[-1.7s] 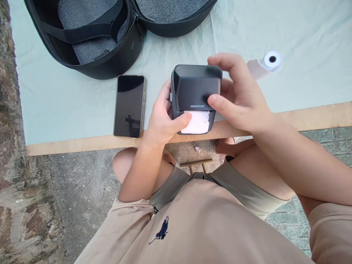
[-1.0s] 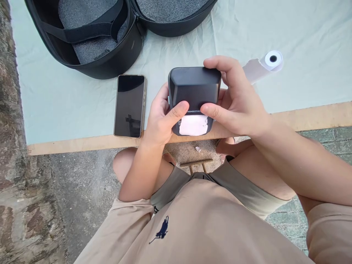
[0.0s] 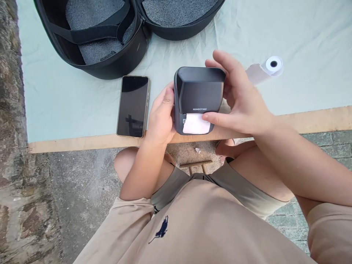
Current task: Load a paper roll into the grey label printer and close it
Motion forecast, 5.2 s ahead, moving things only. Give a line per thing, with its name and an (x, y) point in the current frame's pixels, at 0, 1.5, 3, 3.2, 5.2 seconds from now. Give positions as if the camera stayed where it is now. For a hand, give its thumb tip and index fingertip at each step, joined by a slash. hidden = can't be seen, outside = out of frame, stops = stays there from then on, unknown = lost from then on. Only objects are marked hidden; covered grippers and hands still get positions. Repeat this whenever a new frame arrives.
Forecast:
thin paper roll with wide black core: (196, 124) (249, 74) (233, 91) stops
left hand: (169, 83)/(187, 86) (181, 87)/(191, 84) (182, 86)/(196, 84) (182, 87)/(197, 84) (183, 88)/(194, 86)
right hand: (203, 121)/(208, 53) (237, 91)/(237, 51) unknown

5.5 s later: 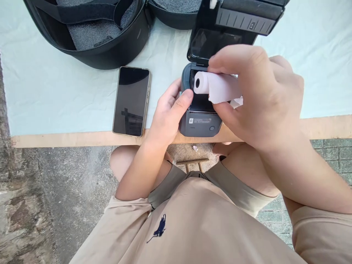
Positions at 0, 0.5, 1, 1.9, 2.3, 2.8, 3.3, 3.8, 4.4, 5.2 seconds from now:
grey label printer: (202, 101) (201, 100) (204, 98) (208, 97) (206, 98) (205, 104) (205, 104) (207, 101) (209, 100) (205, 98)
white paper roll with small core: (215, 86) (205, 95) (206, 100) (206, 104) (207, 119) (205, 131) (205, 130) (209, 126) (206, 125) (207, 104)
left hand: (192, 87)/(201, 87) (191, 89)/(200, 82) (204, 112)/(197, 78) (207, 116)/(195, 69) (207, 119)/(193, 75) (202, 102)/(198, 84) (190, 89)/(202, 84) (180, 88)/(199, 85) (184, 78)/(199, 80) (189, 89)/(199, 73)
right hand: (222, 91)/(203, 67) (210, 101)/(204, 103) (215, 111)/(214, 107) (245, 69)/(240, 38) (222, 109)/(218, 101) (216, 121)/(215, 91) (218, 116)/(216, 91) (225, 111)/(219, 80) (222, 118)/(224, 79) (231, 84)/(237, 87)

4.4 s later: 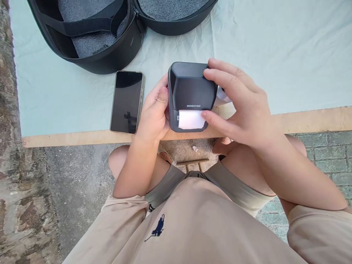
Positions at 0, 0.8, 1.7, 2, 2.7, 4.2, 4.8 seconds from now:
white paper roll with small core: (191, 120) (191, 100) (266, 57) (299, 37) (249, 72) (249, 67) (250, 67)
left hand: (167, 77)/(184, 79) (173, 87)/(182, 73) (172, 85)/(181, 78) (172, 83)/(182, 81) (173, 84)/(183, 79) (172, 86)/(186, 82) (167, 87)/(181, 78)
right hand: (206, 113)/(202, 76) (208, 80)/(212, 83) unknown

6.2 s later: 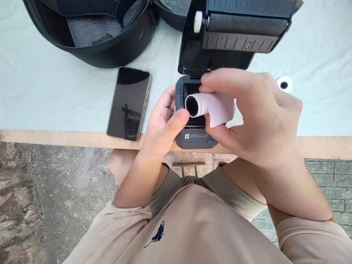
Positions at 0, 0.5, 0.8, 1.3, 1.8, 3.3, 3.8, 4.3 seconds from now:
thin paper roll with wide black core: (209, 107) (209, 112) (210, 105) (209, 109) (210, 109) hidden (212, 100) (201, 106)
left hand: (181, 105)/(194, 87) (191, 108)/(194, 88) (187, 107)/(194, 85) (185, 107)/(195, 85) (182, 104)/(196, 87) (183, 98)/(198, 89) (184, 106)/(197, 91) (185, 102)/(196, 88)
right hand: (213, 105)/(194, 89) (218, 106)/(191, 102) (216, 105)/(204, 97) (212, 109)/(204, 110) (211, 118)/(204, 109) unknown

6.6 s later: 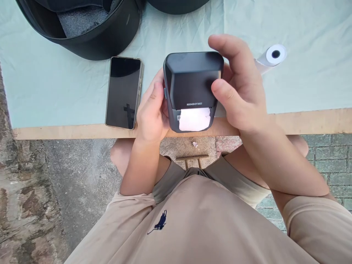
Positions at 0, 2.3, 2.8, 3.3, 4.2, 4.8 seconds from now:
thin paper roll with wide black core: (194, 120) (351, 20) (302, 44) stops
white paper roll with small core: (270, 59) (270, 59) (270, 59) (265, 53) (217, 69) (186, 80)
left hand: (154, 74)/(187, 69) (171, 77)/(187, 64) (172, 78)/(188, 62) (170, 78)/(185, 66) (171, 86)/(182, 63) (172, 82)/(186, 64)
right hand: (210, 88)/(204, 48) (302, 43)/(316, 24) (285, 70)/outside (245, 73)/(267, 18) unknown

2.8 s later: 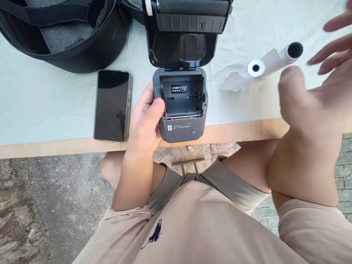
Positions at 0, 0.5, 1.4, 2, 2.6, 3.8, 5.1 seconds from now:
grey label printer: (180, 100) (179, 102) (177, 103) (175, 106) (180, 103) (178, 103) (183, 106)
white paper roll with small core: (249, 73) (245, 70) (203, 85) (175, 95) (182, 106) (182, 110) (186, 132)
left hand: (159, 94)/(174, 78) (157, 95)/(172, 81) (159, 102)/(169, 78) (159, 98)/(173, 79) (177, 119)/(162, 74) (180, 122)/(165, 74) (184, 136)/(167, 76)
right hand: (266, 83)/(301, 19) (230, 86)/(244, 39) unknown

